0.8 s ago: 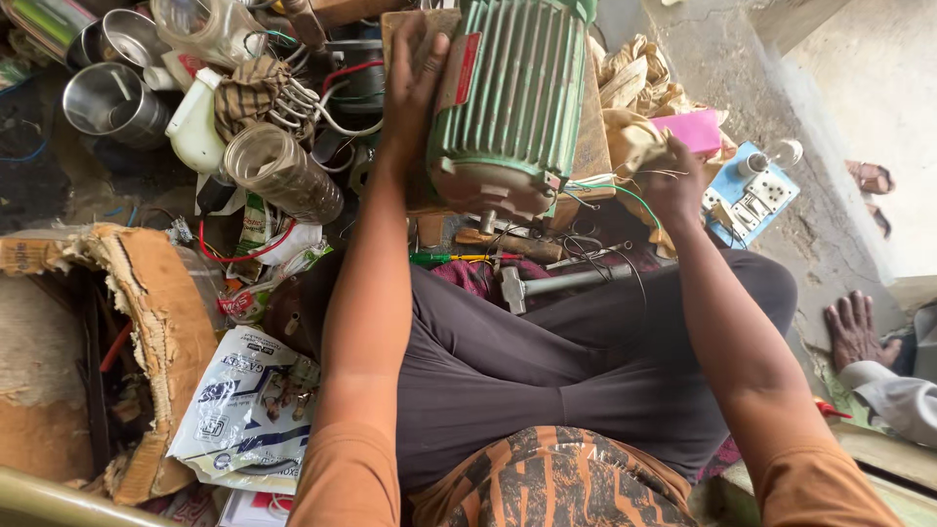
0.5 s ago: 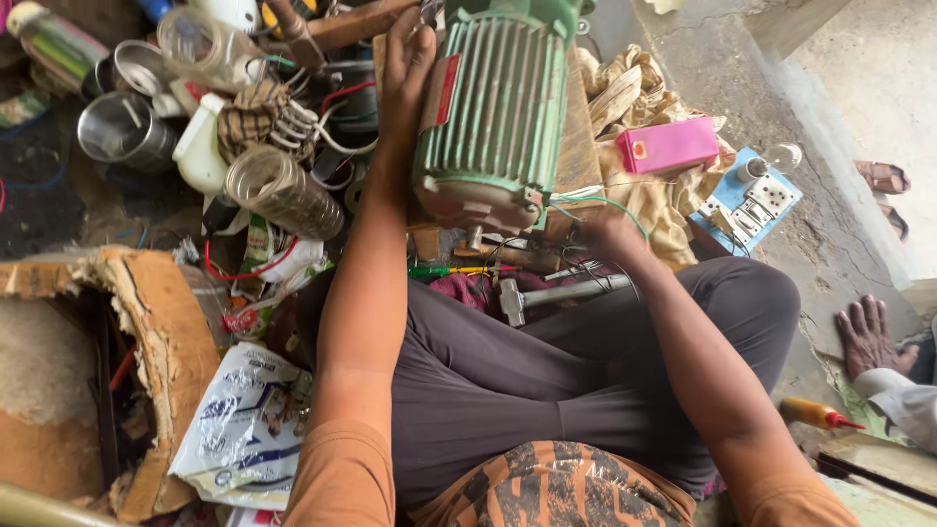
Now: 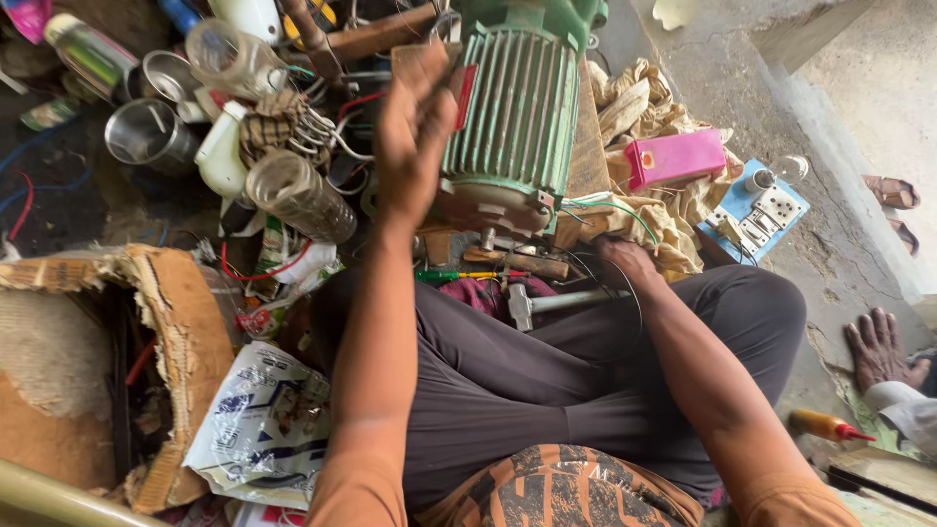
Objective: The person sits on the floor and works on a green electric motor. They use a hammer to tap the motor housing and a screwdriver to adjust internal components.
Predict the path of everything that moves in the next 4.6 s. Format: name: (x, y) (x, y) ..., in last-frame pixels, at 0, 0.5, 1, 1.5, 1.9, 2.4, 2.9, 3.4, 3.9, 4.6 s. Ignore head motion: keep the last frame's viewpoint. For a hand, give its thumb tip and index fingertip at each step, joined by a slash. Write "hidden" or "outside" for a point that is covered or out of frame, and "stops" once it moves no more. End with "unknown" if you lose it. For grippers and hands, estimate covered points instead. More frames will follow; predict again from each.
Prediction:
metal ring wrench: hidden (760, 249) (633, 250) (676, 233) (616, 252) (561, 266) (669, 241) (674, 226) (566, 253) (667, 249)
left hand: (447, 110)/(438, 61) (540, 215)/(509, 179) (541, 231)/(523, 195) (545, 227)/(519, 189) (545, 218)/(524, 170) (551, 244)/(528, 165) (552, 237)/(539, 183) (541, 225)/(531, 179) (553, 251)/(532, 189) (549, 239)/(541, 197)
right hand: (602, 267)/(595, 241) (762, 280)/(765, 263) (614, 260)/(612, 244) (636, 231)/(617, 228) (608, 253)/(604, 243) (529, 277)/(535, 268) (621, 230)/(611, 238) (620, 245)/(615, 232) (559, 272)/(548, 267) (626, 252)/(636, 244)

